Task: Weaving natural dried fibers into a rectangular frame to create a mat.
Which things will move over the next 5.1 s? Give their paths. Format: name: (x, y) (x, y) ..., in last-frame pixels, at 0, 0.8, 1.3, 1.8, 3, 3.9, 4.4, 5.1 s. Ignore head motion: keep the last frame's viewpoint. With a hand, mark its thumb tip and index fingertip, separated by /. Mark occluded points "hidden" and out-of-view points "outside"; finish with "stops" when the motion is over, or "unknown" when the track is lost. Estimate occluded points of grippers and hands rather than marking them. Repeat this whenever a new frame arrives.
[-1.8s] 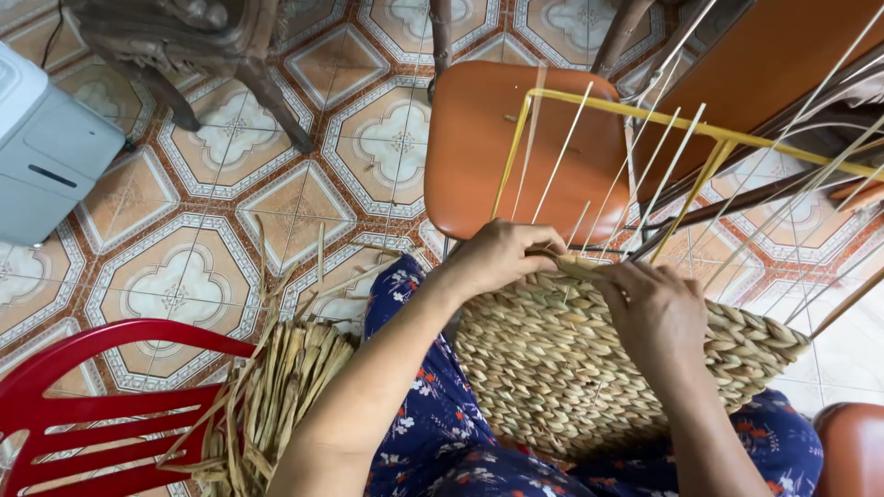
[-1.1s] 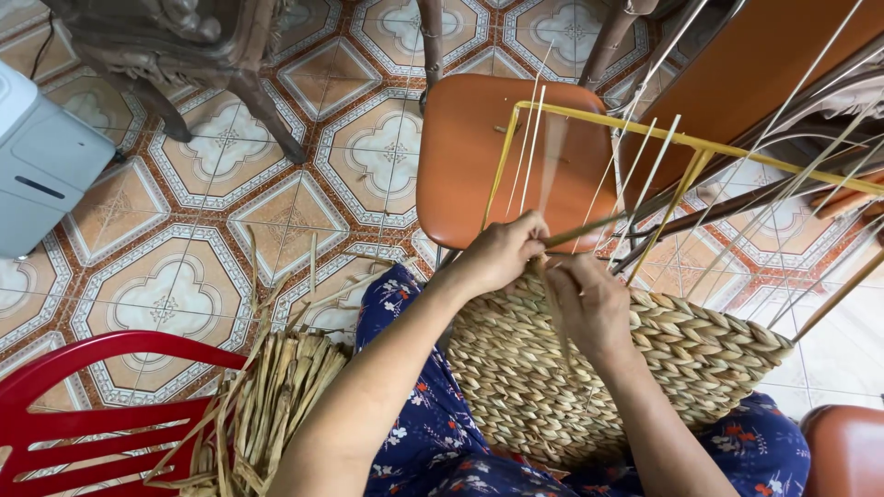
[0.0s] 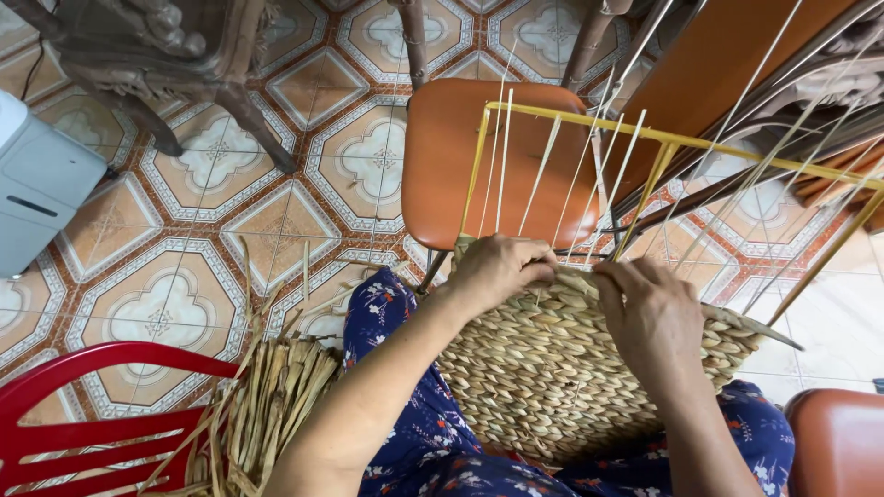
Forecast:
woven fiber mat on yellow rectangular frame: (559, 331) (564, 333) (562, 335) (574, 335) (576, 339) (576, 341) (581, 337) (583, 339)
tan dried fiber strand: (677, 301) (675, 271) (583, 283) hidden (605, 296) (607, 315) (609, 314) hidden
olive dried fiber strand: (575, 298) (574, 334) (580, 328) (601, 260) hidden (621, 286) (643, 298) (617, 243)
left hand: (554, 273)/(551, 265) (548, 262)/(552, 261) (531, 257)/(539, 245) (559, 265)/(557, 260) (582, 298)/(582, 232) (588, 272)/(589, 269) (573, 248)/(564, 239) (592, 259)/(588, 238)
right hand: (599, 280)/(602, 269) (591, 279)/(606, 257) (599, 308)/(595, 273) (594, 275)/(584, 276) (628, 321)/(634, 307) (631, 288)/(649, 268) (658, 306)/(680, 301) (651, 249)/(653, 230)

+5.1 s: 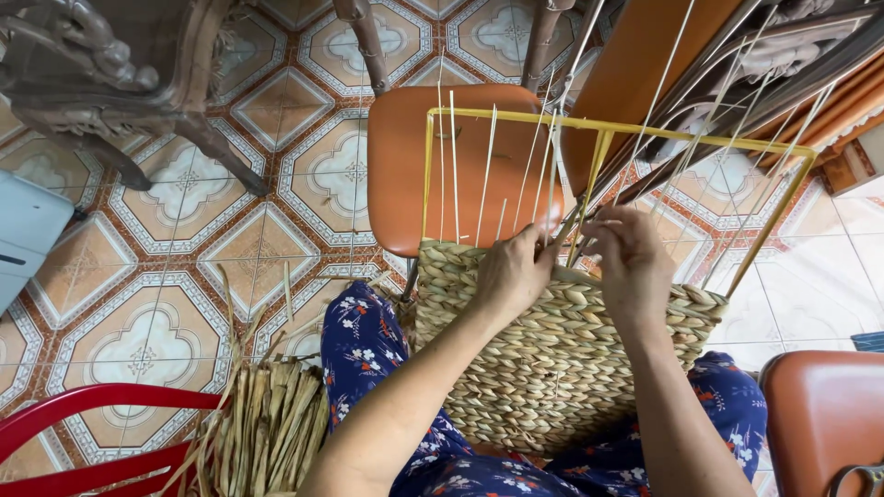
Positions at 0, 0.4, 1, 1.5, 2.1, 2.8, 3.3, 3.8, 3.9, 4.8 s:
woven fiber mat on yellow rectangular frame: (552, 324) (559, 321) (547, 309) (538, 299) (530, 296) (541, 292) (555, 305) (557, 313) (562, 315) (551, 314)
olive dried fiber strand: (573, 228) (586, 243) (582, 289) (582, 289) (582, 289) (582, 289) (582, 289) hidden hidden hidden
long dried fiber strand: hidden hidden hidden hidden (278, 396) (399, 351) (496, 352) (631, 307) (676, 291) (674, 316)
left hand: (553, 245)/(547, 226) (562, 247)/(568, 246) (494, 259)/(506, 243) (245, 347)/(244, 337) (292, 378)/(292, 379) (566, 317)/(580, 264) (641, 334)/(649, 303) (561, 252)/(554, 257) (559, 250)/(553, 261) (547, 240)/(547, 257)
right hand: (604, 230)/(605, 211) (601, 238)/(611, 209) (634, 279)/(630, 270) (639, 296)/(635, 279) (630, 291)/(618, 275) (584, 341)/(587, 304) (701, 365)/(700, 341) (765, 354)/(770, 331) (683, 312)/(687, 292) (570, 254)/(573, 245)

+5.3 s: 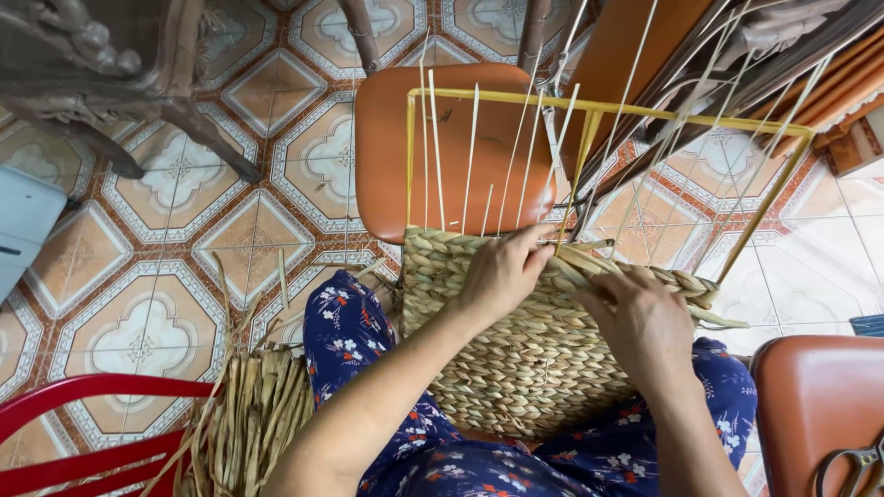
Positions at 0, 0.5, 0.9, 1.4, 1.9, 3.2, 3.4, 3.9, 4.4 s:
long dried fiber strand: (691, 312) (706, 349) (607, 323) (621, 323) (739, 325) (793, 318) (797, 309) (798, 326) (766, 354)
left hand: (550, 252)/(549, 239) (567, 252)/(573, 243) (566, 256)/(575, 242) (582, 243)/(582, 240) (593, 273)/(595, 261) (585, 261)/(597, 236) (597, 267)/(596, 240) (616, 272)/(611, 272) (607, 249)/(604, 249)
right hand: (583, 290)/(598, 278) (599, 283)/(592, 268) (592, 263)/(589, 257) (639, 273)/(645, 267) (617, 282)/(620, 258) (634, 282)/(649, 283) (648, 276)/(664, 273) (677, 269)/(673, 253) (626, 265)/(627, 256)

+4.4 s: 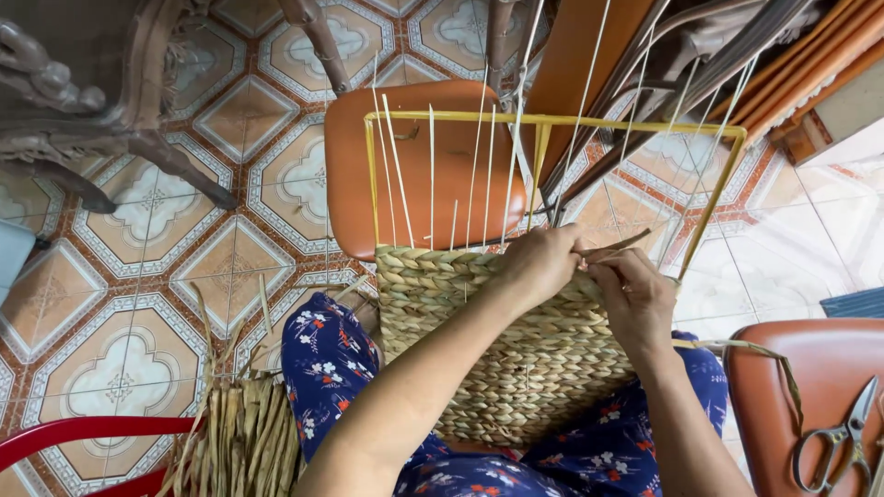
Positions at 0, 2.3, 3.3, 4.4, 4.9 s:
woven fiber mat on yellow rectangular frame: (518, 318) (523, 298) (511, 312) (514, 323) (513, 319)
long dried fiber strand: (732, 344) hidden (691, 342) (724, 355) (678, 349)
long pale dried fiber strand: hidden (195, 292) hidden (756, 295) (700, 215)
left hand: (578, 253)/(575, 252) (197, 304)/(188, 290) (579, 271)/(577, 251) (579, 258)/(573, 253) (579, 262)/(575, 257)
right hand: (596, 266)/(596, 258) (666, 292)/(667, 277) unknown

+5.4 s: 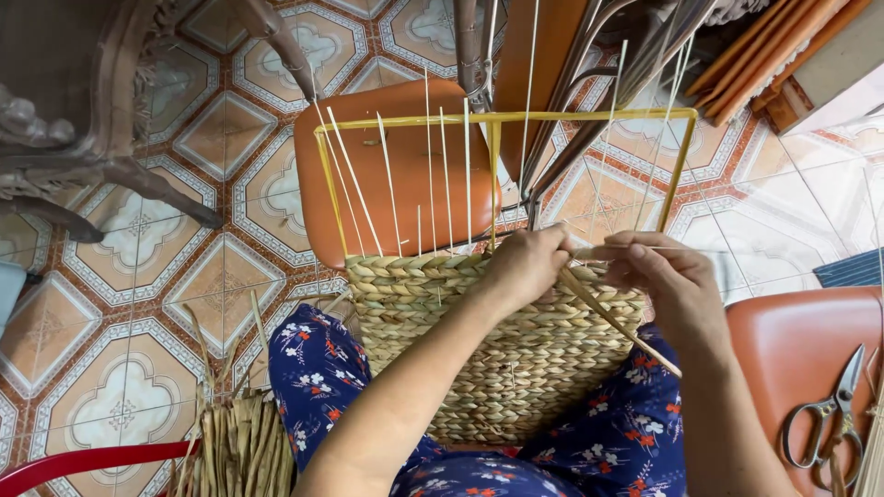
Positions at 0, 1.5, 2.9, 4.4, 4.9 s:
long dried fiber strand: (622, 324) (763, 220) (603, 289) (681, 335) (655, 271)
long pale dried fiber strand: (663, 253) hidden (667, 275) (697, 280) (811, 330)
left hand: (566, 250)/(565, 251) (586, 255)/(573, 253) (589, 245)/(584, 245) (603, 249)/(606, 248) (631, 275)/(623, 255)
right hand: (643, 249)/(621, 244) (606, 270)/(609, 263) (621, 314)/(627, 301) (665, 278)/(674, 278) (667, 295)/(666, 280)

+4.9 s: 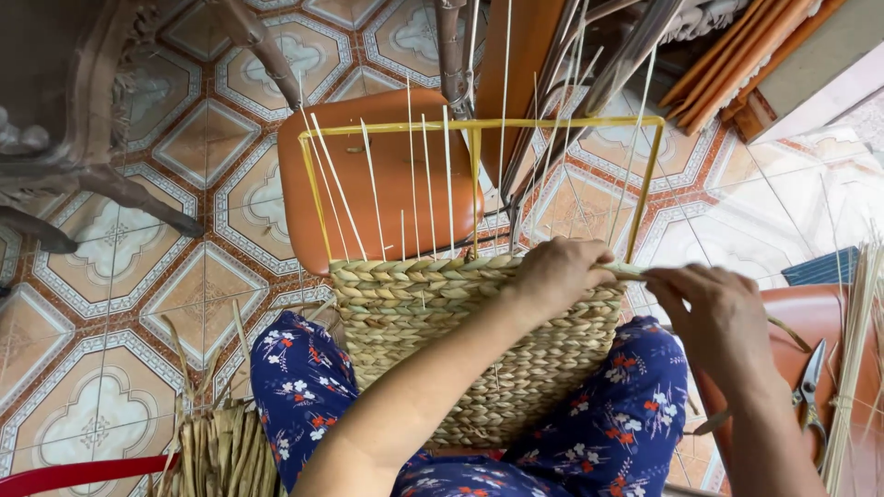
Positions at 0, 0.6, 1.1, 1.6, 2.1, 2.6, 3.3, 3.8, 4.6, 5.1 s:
long dried fiber strand: (635, 273) (722, 258) (743, 253) (683, 277) (796, 316) (705, 142) (680, 321) (688, 314) (595, 347) (607, 341)
long pale dried fiber strand: (780, 327) (638, 310) (646, 340) (648, 328) (662, 290) (682, 258) (676, 247) (717, 260) (757, 246) (574, 207)
left hand: (613, 278)/(604, 258) (594, 257)/(595, 252) (600, 254)/(600, 260) (602, 243)/(601, 242) (626, 276)/(615, 238) (616, 263)/(606, 259) (621, 251)/(620, 252) (621, 253)/(615, 237) (633, 263)/(642, 254) (620, 252)/(607, 244)
right hand: (647, 296)/(646, 282) (656, 237)/(652, 234) (699, 251)/(683, 236) (674, 285)/(684, 288) (662, 278)/(666, 269) (637, 242)/(622, 224) (669, 242)/(667, 225) (801, 243)/(755, 256) (635, 260)/(640, 252) (628, 272)/(621, 247)

